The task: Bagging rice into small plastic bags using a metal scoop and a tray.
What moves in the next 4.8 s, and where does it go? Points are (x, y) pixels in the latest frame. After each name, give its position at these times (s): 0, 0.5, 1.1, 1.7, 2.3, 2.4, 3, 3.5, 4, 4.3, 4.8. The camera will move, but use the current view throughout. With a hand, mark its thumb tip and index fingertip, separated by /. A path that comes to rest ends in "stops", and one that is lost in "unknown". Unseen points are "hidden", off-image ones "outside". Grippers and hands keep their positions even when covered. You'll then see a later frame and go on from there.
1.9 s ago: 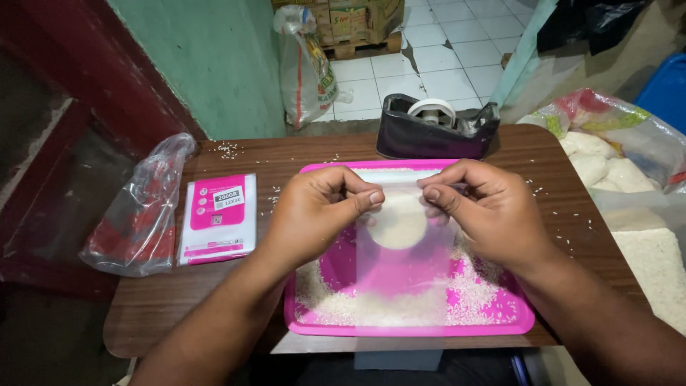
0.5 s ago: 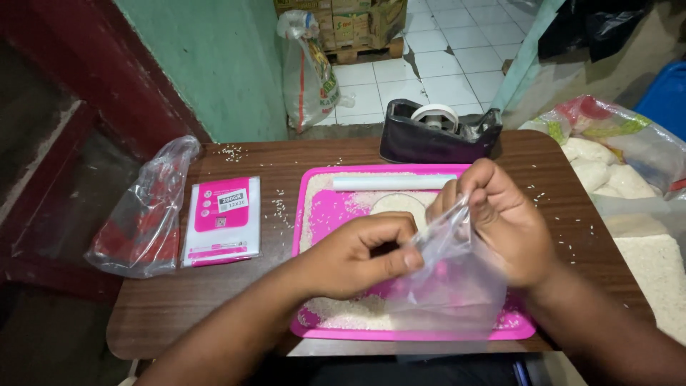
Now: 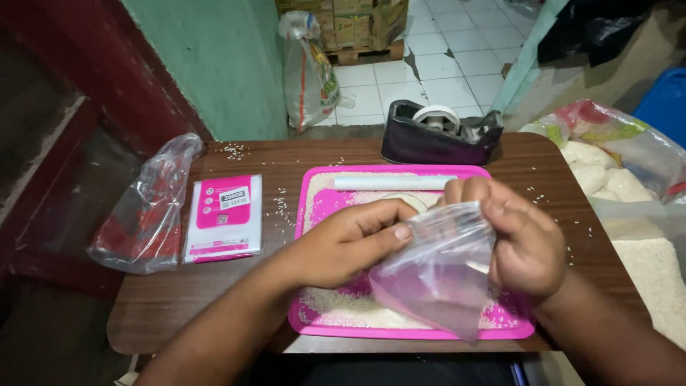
small clear plastic bag: (437, 270) (471, 328) (405, 317) (404, 305) (435, 306) (435, 305) (433, 300) (425, 304) (435, 302) stops
metal scoop cup: (399, 206) (399, 206) (399, 206) (399, 206) (405, 227) (406, 225) (410, 217) (413, 216) (424, 216) (427, 217) (433, 212)
left hand: (405, 227)/(418, 234) (387, 273)/(405, 284) (373, 256)/(375, 252) (373, 246)/(369, 236) (374, 241)/(368, 207) (376, 240)/(372, 206) (379, 231)/(372, 197) (383, 230)/(381, 195) (389, 232)/(386, 197) stops
right hand: (492, 205)/(484, 231) (510, 279)/(499, 277) (433, 255)/(423, 246) (436, 249)/(449, 221) (443, 231)/(445, 218) (443, 230)/(442, 218) (447, 221)/(440, 211) (450, 220)/(442, 211) stops

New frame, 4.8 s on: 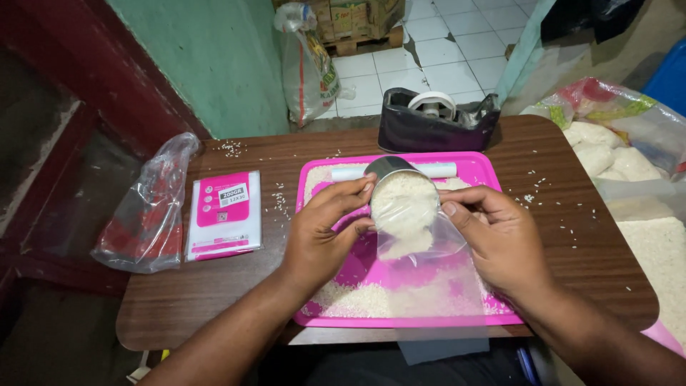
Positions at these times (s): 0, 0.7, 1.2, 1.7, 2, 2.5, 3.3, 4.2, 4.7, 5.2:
small clear plastic bag: (430, 285) (427, 286) (420, 282) (423, 284) (424, 285) (424, 284) (426, 281) (428, 274) (430, 272) (425, 262)
metal scoop cup: (402, 195) (402, 191) (401, 192) (403, 199) (404, 203) (405, 205) (403, 196) (395, 180) (396, 176) (402, 164)
left hand: (382, 220)/(376, 191) (382, 221)/(378, 197) (380, 218)/(380, 193) (381, 218)/(378, 193) (379, 221)/(376, 195) (381, 222)/(378, 197) (379, 219)/(379, 193) (380, 215)/(387, 199) (387, 222)/(396, 211) (390, 224)/(399, 211)
right hand: (447, 207)/(442, 198) (449, 206)/(444, 198) (449, 207)/(444, 198) (442, 209)/(441, 194) (440, 218)/(452, 214) (441, 223)/(455, 221) (450, 218)/(454, 180) (456, 221)/(455, 177) (453, 215)/(471, 196) (461, 209)/(476, 190)

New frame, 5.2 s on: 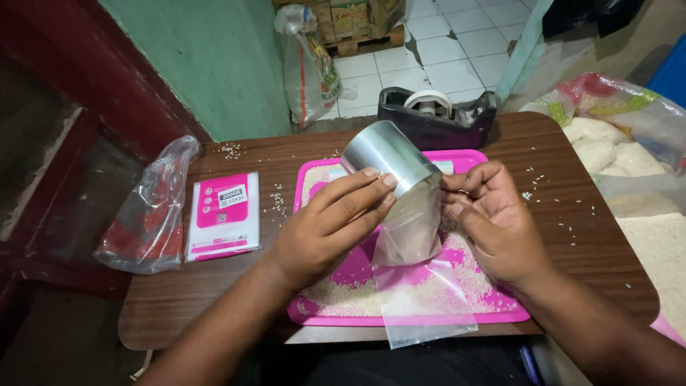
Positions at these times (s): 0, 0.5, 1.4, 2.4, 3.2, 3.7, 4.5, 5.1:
small clear plastic bag: (418, 261) (422, 251) (441, 188) (444, 202) (415, 215) (387, 159) (466, 233) (524, 187)
metal scoop cup: (391, 163) (404, 154) (427, 56) (338, 167) (295, 165) (279, 154) (330, 210) (342, 202)
left hand: (380, 222)/(390, 210) (393, 215)/(402, 203) (417, 149)/(437, 123) (332, 192)/(312, 184) (303, 175)/(287, 167) (281, 168)/(266, 161) (335, 225)/(326, 214) (337, 235)/(339, 214)
right hand: (455, 206)/(471, 188) (457, 200)/(474, 178) (497, 113)/(540, 103) (498, 148)/(495, 117) (399, 281)/(389, 243) (349, 224)/(371, 177) (429, 294)/(430, 258) (444, 235)/(491, 191)

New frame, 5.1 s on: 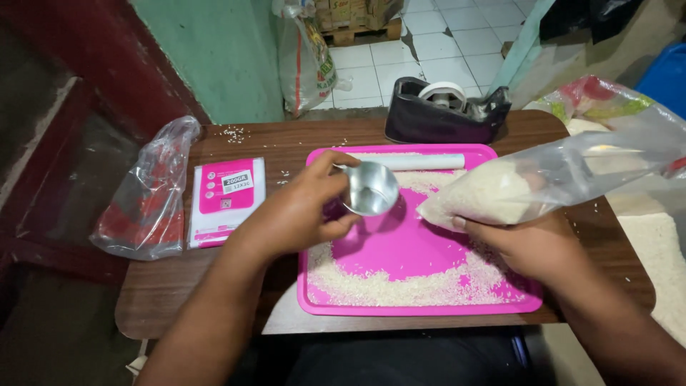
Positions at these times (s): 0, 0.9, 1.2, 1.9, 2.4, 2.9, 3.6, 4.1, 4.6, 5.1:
small clear plastic bag: (541, 182) (457, 197) (465, 204) (457, 200) (470, 211) (469, 203) (448, 185) (434, 127) (436, 107) (434, 102)
metal scoop cup: (370, 190) (370, 165) stops
left hand: (355, 224)/(357, 202) (443, 236)/(459, 150) (448, 197)/(474, 179) (421, 158)/(442, 155) (423, 172)/(428, 177) (453, 139)/(435, 142) (431, 186)/(461, 186) (422, 116)/(456, 118) (420, 86)/(454, 88) (410, 86)/(454, 60)
right hand: (460, 227)/(505, 185) (417, 259)/(419, 227) (489, 211)/(504, 153) (504, 153)/(510, 151) (564, 150)/(560, 137) (546, 141)/(538, 147) (600, 133)/(590, 130) (451, 229)/(452, 224) (458, 225)/(456, 211) (437, 231)/(434, 212)

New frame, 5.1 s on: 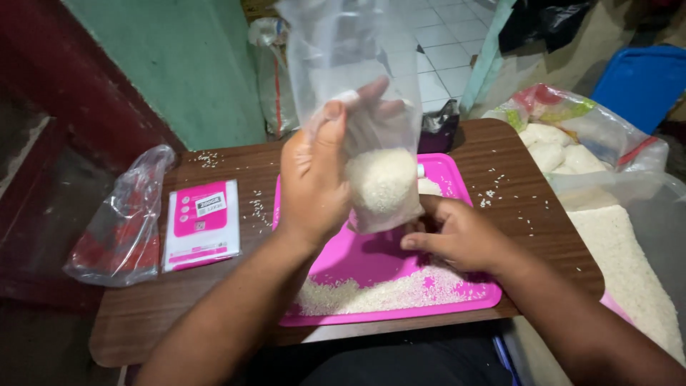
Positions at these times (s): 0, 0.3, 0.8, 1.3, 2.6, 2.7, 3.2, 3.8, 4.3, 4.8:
small clear plastic bag: (364, 123) (370, 115) (390, 116) (391, 119) (414, 154) (407, 170) (385, 195) (387, 204) (385, 202) (385, 195)
left hand: (340, 112)/(379, 86) (328, 90)/(375, 61) (353, 85)/(398, 50) (349, 84)/(398, 53) (390, 155)/(409, 158) (386, 172)/(405, 175) (364, 196)/(389, 172) (360, 202)/(361, 185) (362, 176)/(382, 139) (350, 149)/(340, 133)
right hand: (403, 238)/(400, 220) (405, 229)/(404, 229) (379, 235)/(372, 236) (386, 234)/(384, 223) (459, 195)/(447, 158) (445, 184)/(439, 159) (424, 188)/(423, 171) (431, 179)/(430, 171) (440, 161)/(445, 137) (465, 128)/(459, 128)

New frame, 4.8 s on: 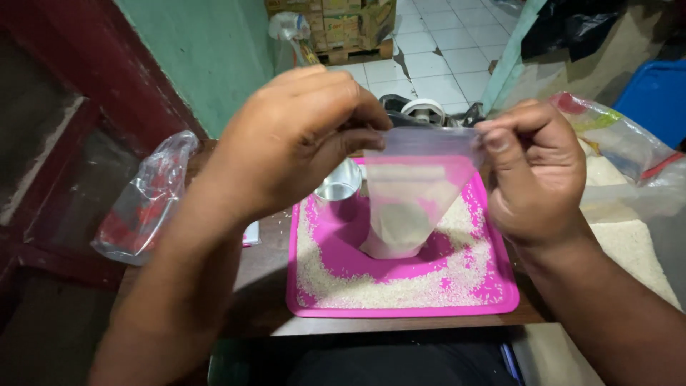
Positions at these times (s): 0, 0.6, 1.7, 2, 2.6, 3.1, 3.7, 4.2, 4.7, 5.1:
small clear plastic bag: (413, 193) (413, 190) (414, 203) (413, 203) (418, 200) (417, 195) (417, 214) (423, 191) (422, 201) (419, 217)
left hand: (384, 144)/(376, 128) (380, 177)/(363, 180) (376, 196)/(364, 199) (374, 198)/(364, 198) (383, 173)/(387, 163) (377, 205)/(375, 157) (374, 212)/(373, 199) (381, 217)/(377, 195) (385, 203)/(377, 201) (387, 215)/(382, 207)
right hand: (498, 131)/(490, 132) (460, 179)/(463, 172) (451, 193)/(455, 194) (446, 197)/(453, 204) (501, 151)/(485, 149) (481, 200)/(467, 176) (447, 218)/(459, 196) (463, 200)/(470, 193) (464, 199)/(473, 194) (446, 208)/(449, 201)

